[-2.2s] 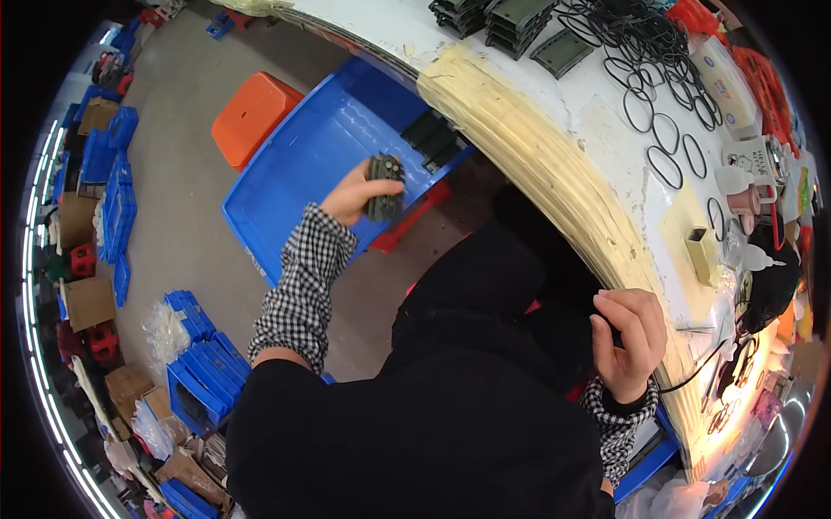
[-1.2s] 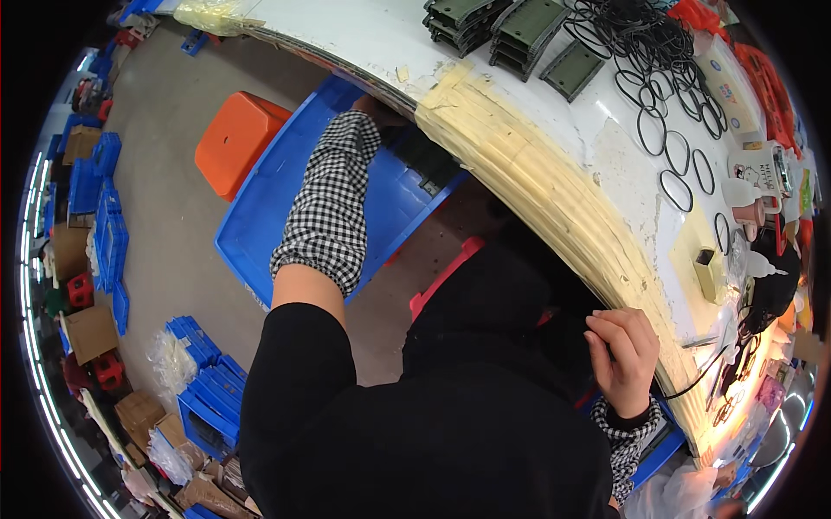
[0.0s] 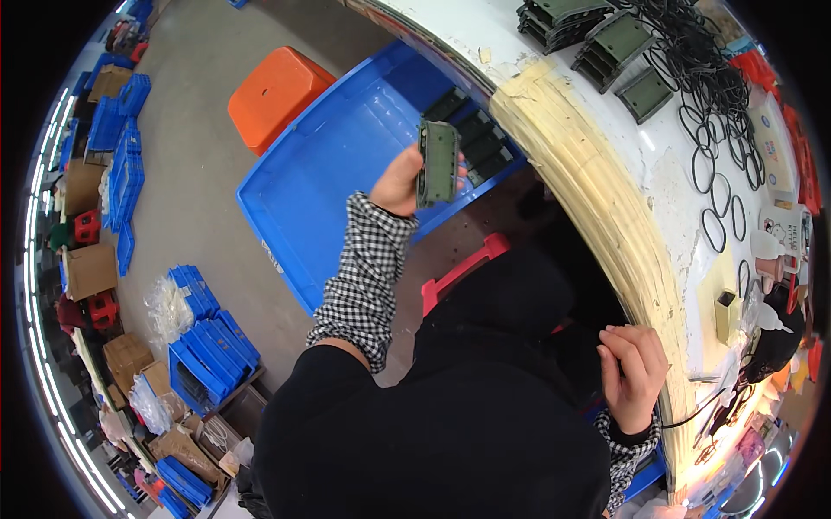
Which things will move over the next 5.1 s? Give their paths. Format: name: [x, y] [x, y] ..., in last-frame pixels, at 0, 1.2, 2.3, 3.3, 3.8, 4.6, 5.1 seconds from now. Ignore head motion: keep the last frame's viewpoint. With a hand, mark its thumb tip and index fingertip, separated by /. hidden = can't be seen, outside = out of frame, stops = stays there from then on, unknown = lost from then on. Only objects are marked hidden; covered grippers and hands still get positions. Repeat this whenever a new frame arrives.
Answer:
stack of green toy tank chassis: [613, 47] [613, 47] [616, 44] [692, 224] [694, 344] [668, 350] [671, 362]
left hand: [412, 147]/[454, 139] [424, 73]/[415, 61] [616, 86]/[601, 17] [668, 241]/[683, 193] [650, 392]/[692, 314] [667, 349]/[670, 330] [685, 334]/[677, 334]
right hand: [601, 346]/[609, 337] [603, 346]/[612, 335] [607, 377]/[617, 371] [692, 351]/[748, 327] [698, 363]/[723, 332] [665, 379]/[702, 349] [660, 389]/[697, 365]

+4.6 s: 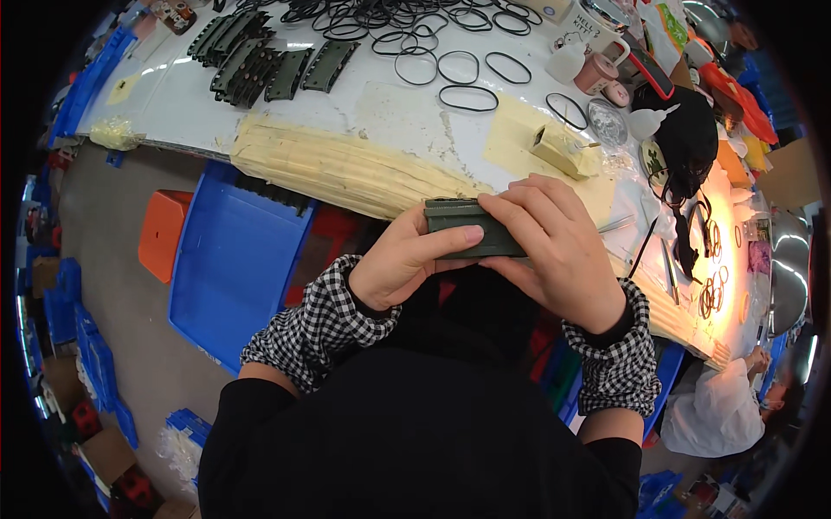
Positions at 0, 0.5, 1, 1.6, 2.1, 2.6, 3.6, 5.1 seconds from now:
stack of green toy tank chassis: [473, 228] [478, 237] [482, 244] [480, 245] [483, 241] [483, 237] [480, 224] [486, 194]
thin glue applicator needle: [591, 144] [591, 144] [591, 144] [591, 144] [591, 144] [591, 144] [591, 144] [573, 147]
left hand: [470, 229]/[484, 213] [442, 199]/[486, 209] [477, 280]/[485, 213] [486, 286]/[483, 221] [490, 284]/[487, 221] [486, 275]/[486, 217] [484, 255]/[490, 185] [494, 206]/[499, 148]
right hand: [500, 257]/[494, 197] [502, 270]/[500, 215] [499, 277]/[503, 232] [502, 271]/[498, 229] [509, 262]/[497, 226] [511, 258]/[500, 226] [532, 253]/[561, 197] [590, 151]/[583, 146]

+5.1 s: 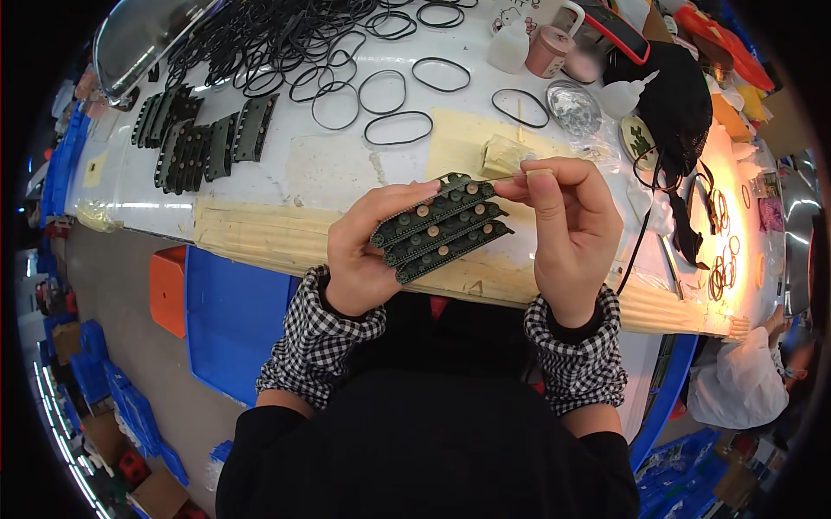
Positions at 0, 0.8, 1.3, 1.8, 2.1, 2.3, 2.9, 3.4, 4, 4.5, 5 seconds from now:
stack of green toy tank chassis: [439, 228] [432, 221] [433, 221] [434, 222] [430, 220] [429, 217] [424, 216] [427, 216] [416, 205] [426, 214] [426, 217]
thin glue applicator needle: [514, 175] [544, 161] [513, 187] [503, 188] [555, 160] [544, 161] [512, 201] [517, 201] [546, 162] stops
right hand: [534, 179]/[527, 171] [564, 163]/[572, 163] [537, 188]/[529, 182] [530, 189]/[527, 184] [577, 168]/[577, 167] [563, 166]/[569, 162] [535, 201]/[530, 198] [540, 201]/[534, 194] [549, 170]/[562, 151] [505, 226]/[515, 202] [506, 230]/[517, 214]

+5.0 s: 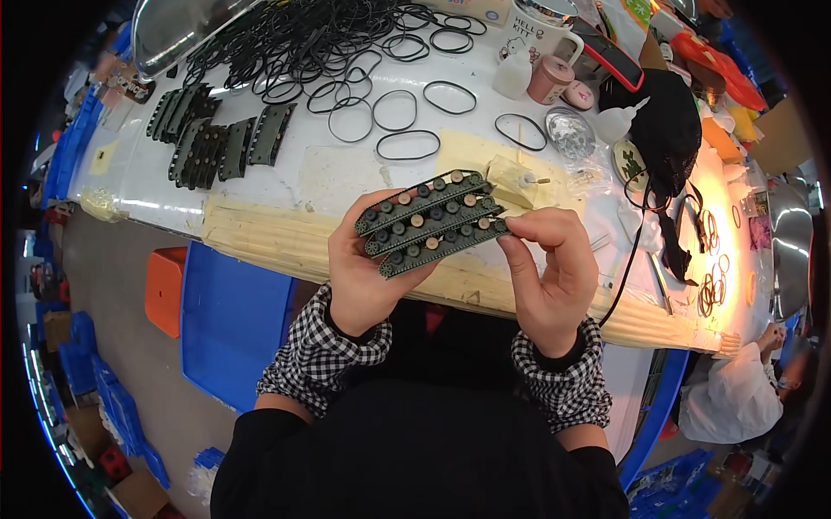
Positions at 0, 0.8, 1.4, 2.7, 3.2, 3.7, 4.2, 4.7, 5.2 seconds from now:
stack of green toy tank chassis: [431, 223] [429, 216] [418, 210] [436, 243] [439, 250] [471, 269] [484, 289] [476, 268] [478, 275]
white tissue: [639, 230] [639, 230] [639, 230] [639, 230] [639, 230] [620, 287] [554, 300] [637, 269] [637, 269]
left hand: [438, 260]/[410, 195] [441, 253]/[409, 190] [427, 248]/[392, 185] [427, 277]/[422, 218] [434, 277]/[431, 224] [464, 293]/[469, 242] [474, 309]/[489, 260] [465, 284]/[474, 239] [471, 296]/[480, 246]
right hand: [502, 238]/[513, 224] [500, 240]/[511, 222] [533, 218]/[557, 191] [701, 302]/[700, 302] [660, 227]/[667, 231] [615, 263]/[623, 246] [560, 319]/[540, 306] [632, 272]/[653, 238] [535, 311]/[517, 281]

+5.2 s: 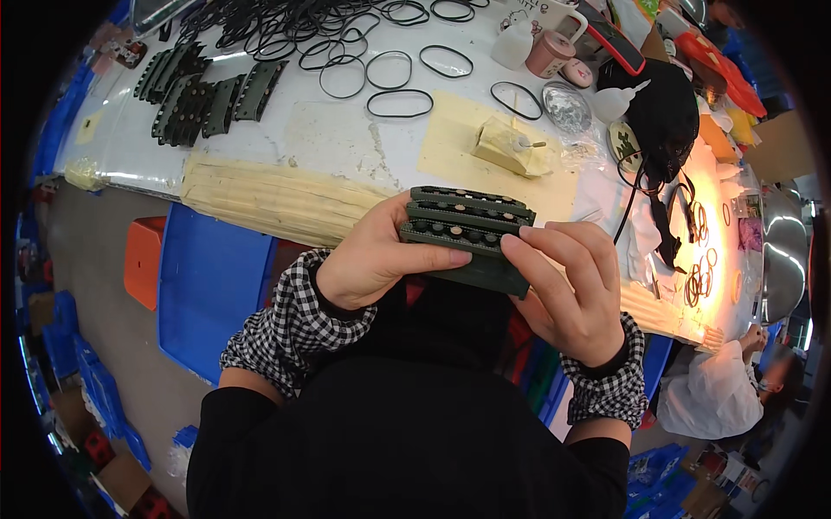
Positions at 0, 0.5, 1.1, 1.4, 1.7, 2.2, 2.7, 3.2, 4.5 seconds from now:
stack of green toy tank chassis: [467, 235] [469, 237] [467, 236] [464, 238] [465, 239] [466, 244] [458, 241] [430, 219] [413, 181]
thin glue applicator needle: [536, 144] [536, 144] [536, 144] [536, 144] [536, 144] [536, 144] [536, 144] [536, 144] [524, 168]
left hand: [459, 256]/[470, 206] [461, 267]/[466, 206] [463, 263]/[466, 205] [464, 273]/[460, 213] [465, 279]/[463, 215] [464, 280]/[467, 214] [457, 280]/[456, 221] [427, 260]/[414, 185] [422, 220]/[393, 149]
right hand: [527, 277]/[510, 239] [522, 284]/[508, 247] [522, 278]/[512, 233] [512, 276]/[510, 224] [509, 278]/[508, 228] [518, 290]/[512, 237] [510, 276]/[506, 240] [503, 252]/[518, 227] [557, 169]/[563, 163]

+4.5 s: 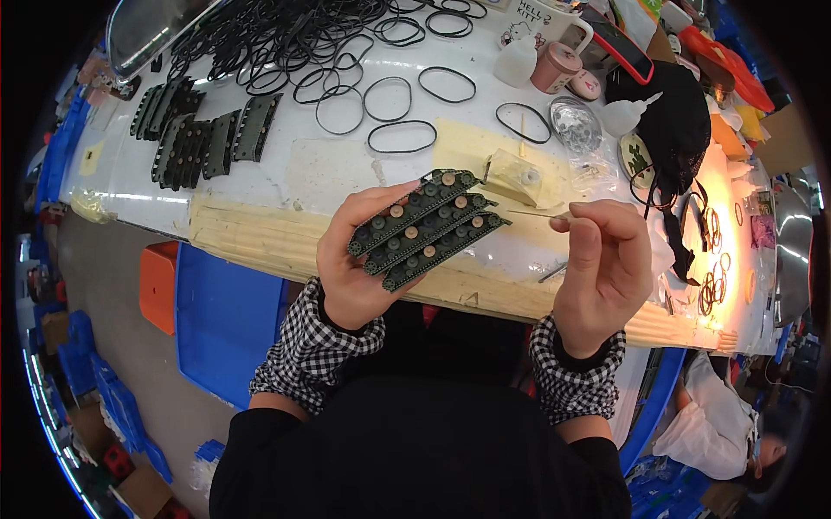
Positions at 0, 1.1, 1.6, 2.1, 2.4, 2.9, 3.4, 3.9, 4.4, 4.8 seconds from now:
stack of green toy tank chassis: [425, 228] [423, 230] [444, 242] [452, 249] [449, 248] [435, 241] [441, 246] [435, 241] [431, 237] [428, 234]
thin glue applicator needle: [536, 214] [557, 175] [526, 210] [495, 211] [509, 208] [554, 175] [497, 225] [489, 228] [485, 228] [564, 178]
left hand: [436, 266]/[402, 196] [435, 267]/[401, 197] [453, 270]/[429, 203] [459, 276]/[440, 208] [457, 275]/[437, 207] [440, 277]/[417, 195] [449, 276]/[424, 198] [447, 274]/[421, 194] unknown
right hand: [570, 216]/[576, 208] [581, 179]/[585, 180] [553, 204]/[555, 196] [515, 210]/[520, 199] [546, 202]/[536, 197] [575, 177]/[585, 178] [524, 233]/[530, 221] [506, 229]/[515, 222] [502, 228]/[513, 222] [590, 185]/[596, 186]

